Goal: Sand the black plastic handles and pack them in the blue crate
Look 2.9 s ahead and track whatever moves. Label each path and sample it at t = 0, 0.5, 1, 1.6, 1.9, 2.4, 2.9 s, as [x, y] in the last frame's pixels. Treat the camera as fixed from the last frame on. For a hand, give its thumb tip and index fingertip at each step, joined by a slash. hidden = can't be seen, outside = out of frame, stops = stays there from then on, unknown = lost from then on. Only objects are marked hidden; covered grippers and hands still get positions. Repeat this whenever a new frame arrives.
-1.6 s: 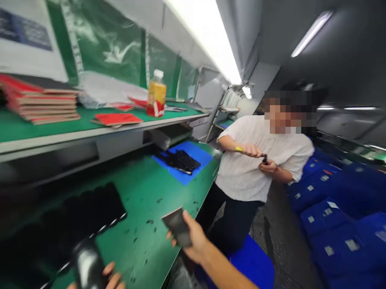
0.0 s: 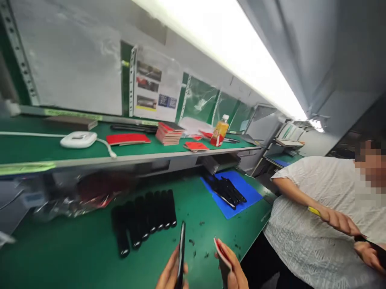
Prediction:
glossy black plastic handle: hidden hidden [159, 259] [161, 252] [165, 251] [161, 252] [164, 256]
gray and red sanding pad: [223, 261] [219, 222] [210, 232] [200, 244] [199, 276] [200, 283] [199, 245]
right hand: [231, 263]/[222, 243] [224, 226]/[215, 214] unknown

